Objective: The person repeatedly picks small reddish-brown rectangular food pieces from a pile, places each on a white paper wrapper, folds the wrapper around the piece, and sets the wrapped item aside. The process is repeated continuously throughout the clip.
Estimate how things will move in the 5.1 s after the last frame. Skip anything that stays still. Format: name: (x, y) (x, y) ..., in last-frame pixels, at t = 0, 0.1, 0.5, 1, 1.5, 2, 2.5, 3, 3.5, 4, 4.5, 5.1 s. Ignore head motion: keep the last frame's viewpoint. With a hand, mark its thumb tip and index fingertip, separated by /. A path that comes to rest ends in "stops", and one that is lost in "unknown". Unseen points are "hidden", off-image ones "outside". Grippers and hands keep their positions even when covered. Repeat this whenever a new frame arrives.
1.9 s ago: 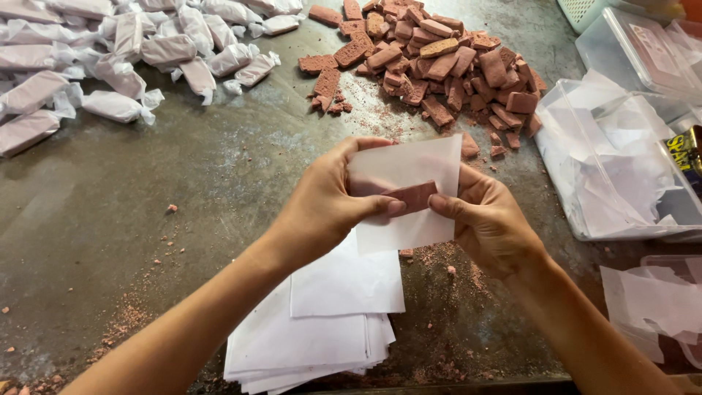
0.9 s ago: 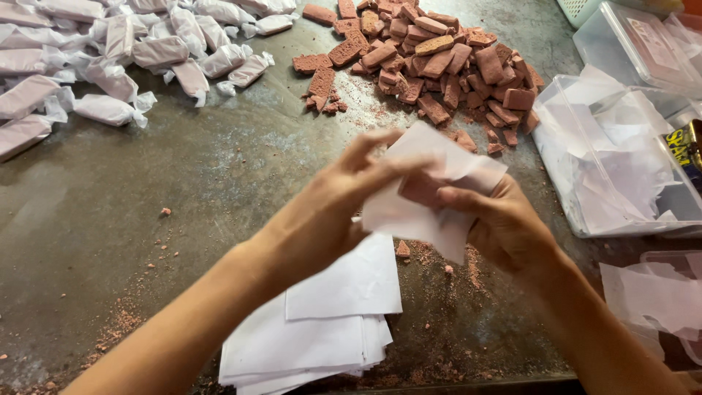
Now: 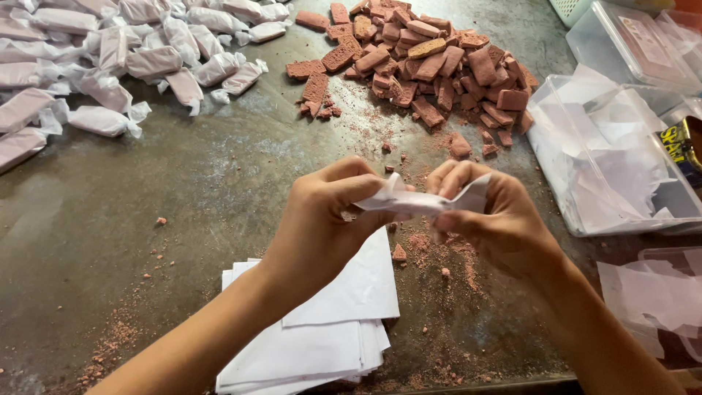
reddish-brown rectangular biscuit: (417, 203) (426, 197) (414, 204) (417, 212) (418, 197) (423, 188) (430, 226) hidden hidden hidden hidden hidden
white paper wrapper: (420, 201) (426, 195) (416, 202) (423, 206) (428, 198) (426, 186) (430, 226) hidden hidden hidden hidden hidden
broken reddish-brown biscuit piece: hidden hidden hidden hidden hidden hidden hidden hidden hidden (380, 96) (362, 240) hidden
left hand: (404, 209)/(406, 200) (412, 216)/(416, 195) (396, 198)/(401, 180) (406, 211)/(414, 201) (396, 199)/(395, 193) (387, 204)/(406, 168) (430, 253)/(392, 231) (357, 200)/(347, 178) (339, 248)/(327, 224) (344, 243)/(334, 223) (325, 235)/(325, 232) (328, 239)/(321, 229)
right hand: (448, 225)/(447, 204) (452, 214)/(450, 197) (430, 226)/(445, 138) (430, 222)/(416, 198) (440, 220)/(438, 198) (453, 185)/(445, 180) (434, 206)/(444, 199) (484, 144)/(492, 113) (425, 110)/(426, 102) (385, 93)/(378, 90) (353, 187)/(343, 192) (429, 142)/(433, 130)

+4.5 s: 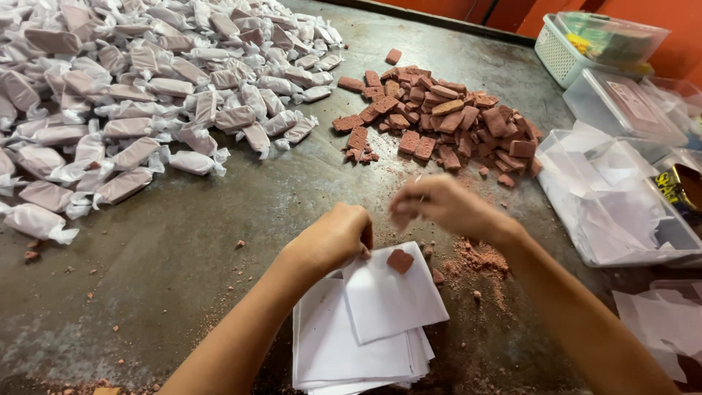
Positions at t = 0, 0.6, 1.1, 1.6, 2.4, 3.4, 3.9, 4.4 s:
reddish-brown rectangular biscuit: hidden hidden (454, 175) (423, 226) (427, 218) (441, 208) (429, 214) (442, 205)
white paper wrapper: hidden (386, 282) (381, 201) (418, 232) (431, 216) (444, 205) (426, 212) (442, 199)
left hand: (367, 257)/(368, 254) (373, 259)/(365, 250) (366, 184)/(365, 181) (427, 232)/(416, 187) (430, 212)/(416, 187) (381, 190)/(386, 149) (426, 220)/(420, 173) (366, 194)/(376, 133)
right hand: (397, 214)/(387, 218) (455, 180)/(457, 170) (478, 167)/(463, 170) (442, 230)/(442, 174) (441, 222)/(428, 210) (459, 211)/(440, 203) (444, 218)/(439, 212) (464, 209)/(451, 200)

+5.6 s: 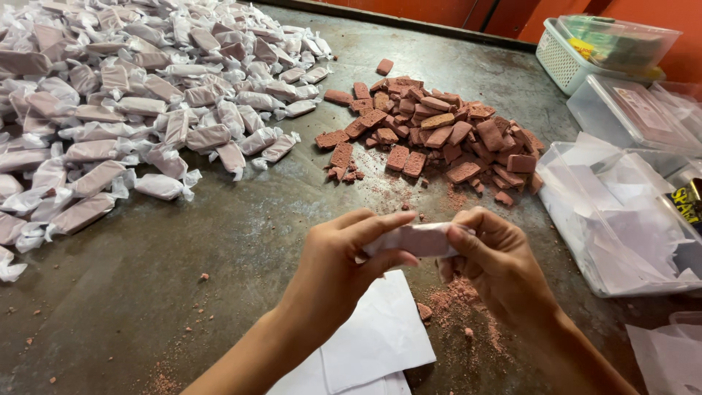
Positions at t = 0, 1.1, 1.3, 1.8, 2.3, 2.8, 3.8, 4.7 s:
white paper wrapper: (417, 240) (104, 96) (32, 63) stops
reddish-brown rectangular biscuit: hidden hidden hidden (456, 203) (400, 255) (415, 249) (413, 250) (406, 236)
white paper wrapper: hidden (377, 322) (375, 324) (382, 279) (392, 253) (405, 244) (412, 245) (409, 234)
left hand: (413, 262)/(414, 216) (368, 316)/(347, 292) (373, 312)/(355, 273) (349, 255)/(364, 256) (396, 266)/(384, 234) (398, 252)/(389, 188) (406, 254)/(389, 195) (402, 240)/(381, 246)
right hand: (454, 238)/(453, 241) (417, 185)/(417, 160) (387, 185)/(389, 164) (485, 204)/(473, 196) (416, 253)/(409, 244) (423, 264)/(416, 229) (431, 259)/(427, 240) (458, 226)/(456, 221)

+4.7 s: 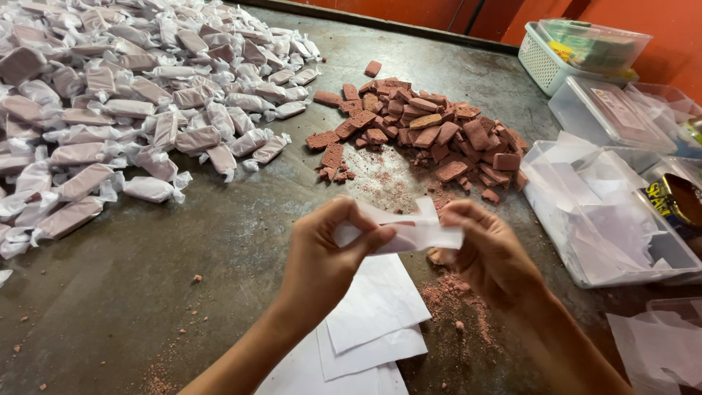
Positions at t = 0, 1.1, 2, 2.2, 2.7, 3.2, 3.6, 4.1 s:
reddish-brown rectangular biscuit: (399, 232) (421, 237) hidden hidden hidden hidden hidden hidden
white paper wrapper: (401, 229) (421, 237) hidden hidden hidden hidden hidden hidden
reddish-brown rectangular biscuit: hidden hidden hidden hidden (458, 208) (473, 201) (466, 204) (406, 262)
white paper wrapper: hidden hidden hidden hidden hidden (399, 275) (377, 260) (389, 251)
folded bunch of white paper sheets: (375, 305) (375, 305) (375, 305) (361, 305) (400, 276) (423, 278) (408, 286) (408, 286)
left hand: (395, 235)/(375, 242) (399, 241)/(403, 252) (348, 276)/(323, 253) (335, 267)/(335, 265) (339, 256)/(336, 256) (369, 274)/(367, 263) (340, 244)/(345, 240) (396, 271)/(386, 215)
right hand: (448, 221)/(447, 217) (454, 233)/(459, 235) (342, 171)/(328, 147) (309, 184)/(309, 160) (457, 214)/(452, 206) (484, 198)/(481, 178) (479, 193)/(479, 180) (416, 261)/(413, 245)

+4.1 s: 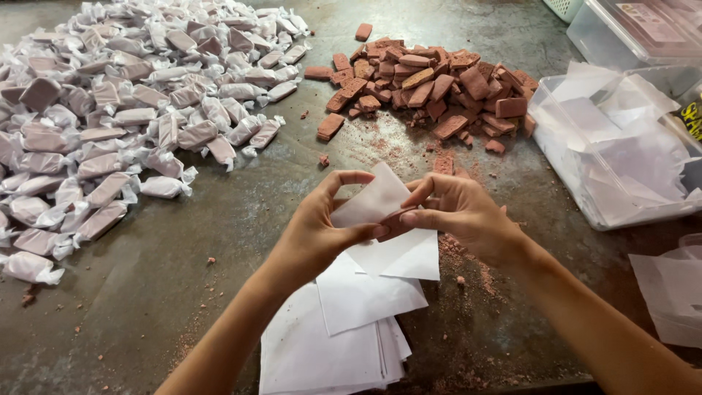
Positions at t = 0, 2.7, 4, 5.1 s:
reddish-brown rectangular biscuit: (396, 223) (533, 106) (409, 225) (418, 219)
white paper wrapper: (378, 214) (528, 105) (407, 229) (414, 222)
right hand: (406, 221)/(403, 206) (547, 116)/(543, 104) (420, 232)/(419, 234) (427, 224)/(418, 219)

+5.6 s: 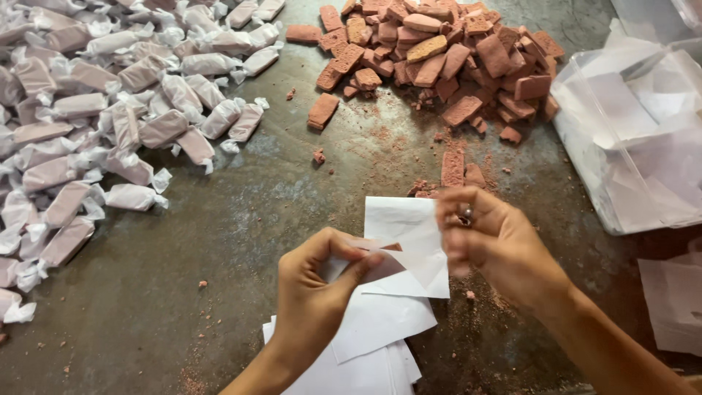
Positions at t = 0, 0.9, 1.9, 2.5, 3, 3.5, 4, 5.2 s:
reddish-brown rectangular biscuit: (378, 258) (414, 262) hidden hidden hidden hidden hidden hidden
white paper wrapper: (389, 259) (414, 262) hidden hidden hidden hidden hidden hidden
reddish-brown rectangular biscuit: (453, 168) (453, 168) (453, 168) (453, 168) (453, 168) (448, 165) (419, 211) (401, 255)
white paper wrapper: hidden hidden (393, 253) (387, 257) (376, 249) (360, 233) (369, 242) (402, 254)
folded bunch of white paper sheets: (406, 244) (406, 244) (394, 256) (390, 263) (373, 272) (372, 289) stops
left hand: (383, 260)/(366, 270) (395, 286)/(397, 249) (377, 257)/(357, 217) (368, 249)/(358, 240) (361, 244)/(354, 225) (339, 231)/(353, 216) (350, 232)/(367, 218) (383, 264)/(363, 204)
right hand: (442, 250)/(437, 212) (436, 241)/(442, 240) (425, 244)/(423, 227) (426, 240)/(426, 234) (436, 227)/(424, 212) (449, 187)/(456, 175) (449, 205)/(440, 198) (431, 256)/(440, 240)

